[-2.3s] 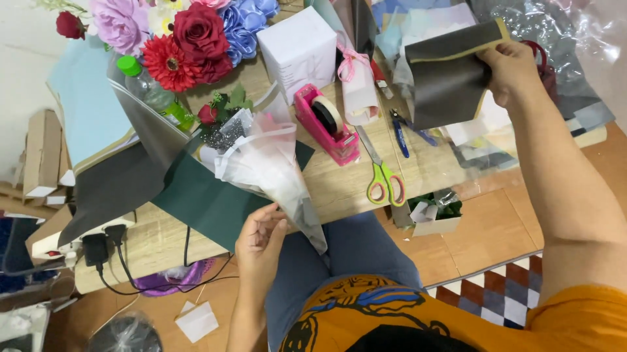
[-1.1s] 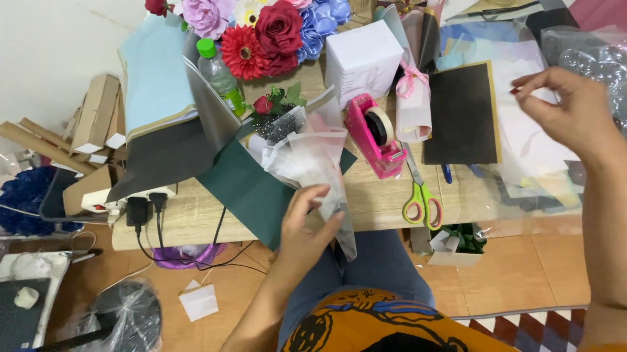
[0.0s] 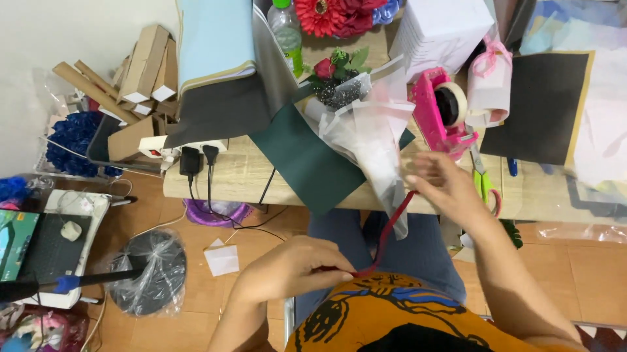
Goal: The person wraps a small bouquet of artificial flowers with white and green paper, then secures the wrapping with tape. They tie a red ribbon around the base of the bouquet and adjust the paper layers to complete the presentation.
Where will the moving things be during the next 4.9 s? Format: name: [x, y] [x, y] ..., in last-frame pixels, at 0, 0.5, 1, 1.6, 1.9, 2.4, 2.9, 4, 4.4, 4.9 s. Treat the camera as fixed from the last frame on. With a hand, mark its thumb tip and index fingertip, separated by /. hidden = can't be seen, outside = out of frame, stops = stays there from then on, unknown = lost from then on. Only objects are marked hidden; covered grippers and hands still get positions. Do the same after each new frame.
white-wrapped rose bouquet: [367, 132] [363, 128] [402, 127] outside [445, 86] [350, 136] [354, 137] [330, 161] stops
red ribbon: [385, 235] [349, 292] [388, 287] [507, 59] [364, 150] [332, 180] [331, 178] [311, 182] [385, 155] [388, 137]
left hand: [350, 277]/[356, 279] [331, 302]/[337, 304] [379, 290]/[387, 294] [442, 90]/[456, 83] [343, 153]/[342, 169] [324, 178]/[327, 185] [321, 196]/[314, 172] [298, 194]/[299, 199] [291, 179]/[297, 185] [268, 173]/[295, 161]
right hand: [410, 181]/[415, 155] [357, 174]/[410, 113] [408, 172]/[470, 99] [625, 102]/outside [439, 156]/[546, 79] [350, 179]/[404, 118] [360, 169]/[408, 111] [398, 157]/[396, 148] [405, 166]/[404, 158] [442, 122]/[431, 100]

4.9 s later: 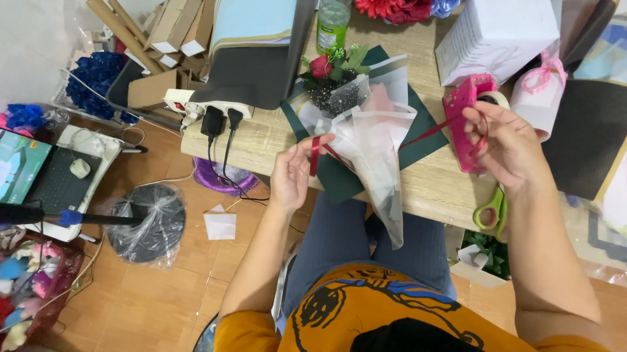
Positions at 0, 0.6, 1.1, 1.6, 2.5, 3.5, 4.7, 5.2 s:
red ribbon: [423, 135] [397, 91] [394, 126] [374, 123] [367, 106] [385, 129] [372, 126] [366, 120]
left hand: [295, 148]/[324, 141] [373, 120]/[381, 95] [391, 134]/[396, 114] [381, 102]/[388, 97] [349, 109]/[341, 90] [382, 119]/[384, 114] [362, 116]/[365, 118] [361, 119]/[364, 126]
right hand: [480, 131]/[475, 106] [427, 107]/[418, 103] [394, 109]/[389, 105] [380, 133]/[392, 85] [440, 94]/[433, 97] [374, 102]/[368, 99] [373, 100]/[369, 97] [397, 94]/[397, 68]

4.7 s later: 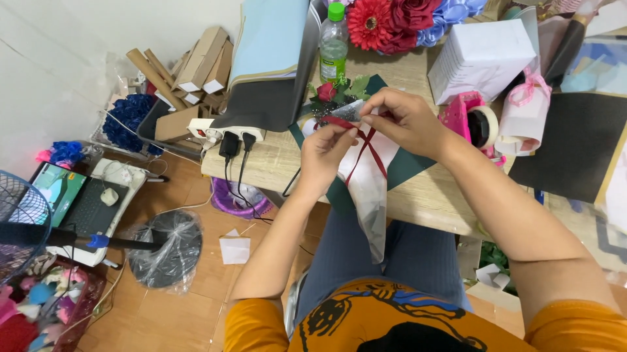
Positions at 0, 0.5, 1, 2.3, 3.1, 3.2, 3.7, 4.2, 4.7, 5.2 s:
red ribbon: [366, 138] [362, 134] [358, 145] [328, 185] [325, 188] [325, 186] [324, 187] [318, 179] [317, 176] [326, 159]
left hand: [357, 130]/[360, 132] [357, 133]/[360, 139] [355, 140]/[357, 140] [283, 187]/[261, 170] [265, 190]/[262, 204] [267, 184]/[266, 199] [265, 184]/[264, 199] [260, 173]/[256, 175] [267, 167]/[201, 163] [322, 139]/[260, 120]
right hand: [366, 116]/[362, 114] [384, 109]/[384, 88] [373, 154]/[370, 151] [462, 153]/[479, 131] [448, 167]/[445, 153] [443, 166]/[441, 152] [439, 167]/[436, 151] [465, 146]/[481, 128] [508, 144]/[565, 114] [422, 83]/[424, 82]

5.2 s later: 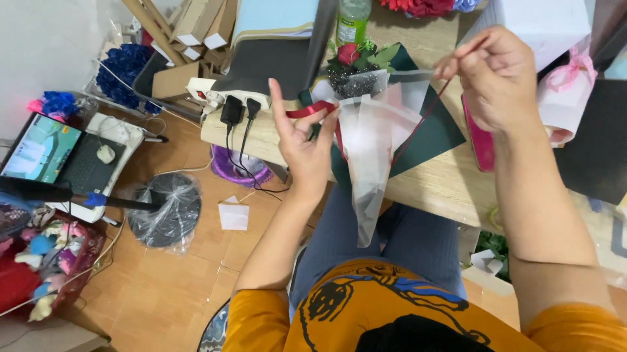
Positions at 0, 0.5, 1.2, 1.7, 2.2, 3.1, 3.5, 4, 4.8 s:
red ribbon: [339, 137] [384, 101] [312, 119] [398, 103] [378, 121] [368, 104] [394, 117] [371, 97] [371, 137]
left hand: [336, 113]/[269, 86] [366, 95]/[351, 85] [279, 76]/[266, 85] [349, 77]/[349, 60] [368, 81]/[362, 103] [373, 64]/[374, 72] [388, 108]/[376, 105] [358, 91]/[361, 94] [304, 138]/[311, 141]
right hand: [461, 56]/[462, 55] [376, 46]/[371, 49] outside/[488, 1] [386, 41]/[383, 46] [331, 71]/[315, 31] [377, 95]/[381, 90] [382, 96]/[388, 109] [381, 101]/[380, 98] [420, 130]/[422, 123]

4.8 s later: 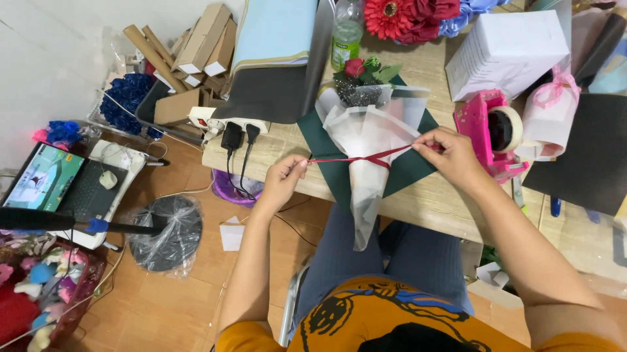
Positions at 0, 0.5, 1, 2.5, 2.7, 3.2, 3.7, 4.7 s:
white-wrapped rose bouquet: [370, 139] [370, 139] [364, 134] [368, 128] [368, 118] [368, 113] [369, 107] [393, 173]
red ribbon: [368, 158] [363, 162] [361, 164] [373, 146] [374, 137] [373, 128] [377, 121] [399, 212]
left hand: [303, 162]/[310, 164] [319, 159]/[326, 161] [323, 164]/[331, 166] [343, 149]/[330, 154] [339, 142]/[331, 152] [334, 131]/[330, 141] [369, 142]/[347, 129] [378, 212]/[375, 215]
right hand: [415, 150]/[417, 143] [390, 180]/[393, 163] [383, 180]/[386, 164] [397, 151]/[400, 144] [398, 141]/[403, 139] [406, 131]/[399, 129] [391, 135]/[402, 113] [423, 222]/[425, 207]

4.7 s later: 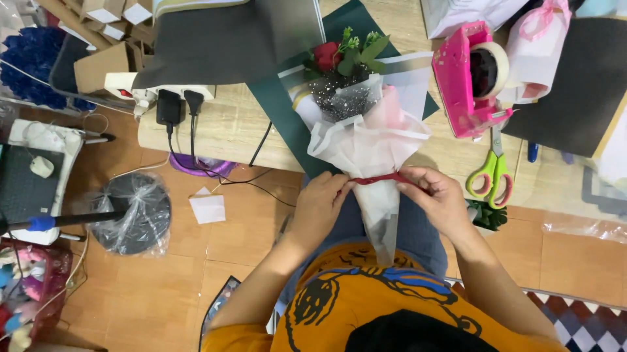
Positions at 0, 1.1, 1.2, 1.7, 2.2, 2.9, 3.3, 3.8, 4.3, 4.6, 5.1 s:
white-wrapped rose bouquet: [364, 139] [366, 121] [365, 120] [369, 107] [374, 111] [371, 112] stops
red ribbon: [373, 179] [370, 159] [370, 158] [367, 149] [371, 145] [353, 156] stops
left hand: [351, 183]/[348, 186] [329, 158]/[338, 166] [327, 156]/[337, 164] [314, 146]/[324, 156] [314, 133]/[322, 146] [314, 126]/[326, 130] [348, 171]/[369, 135] [270, 139]/[257, 140] [338, 158]/[340, 162] [325, 148]/[322, 153] [330, 148]/[329, 156]
right hand: [400, 186]/[401, 169] [418, 145]/[418, 152] [419, 145]/[419, 150] [428, 145]/[428, 151] [438, 148]/[435, 153] [393, 153]/[392, 154] [394, 157]/[390, 161] [397, 152]/[393, 156] [394, 163]/[392, 166] [396, 162]/[393, 163] [393, 163]/[387, 165]

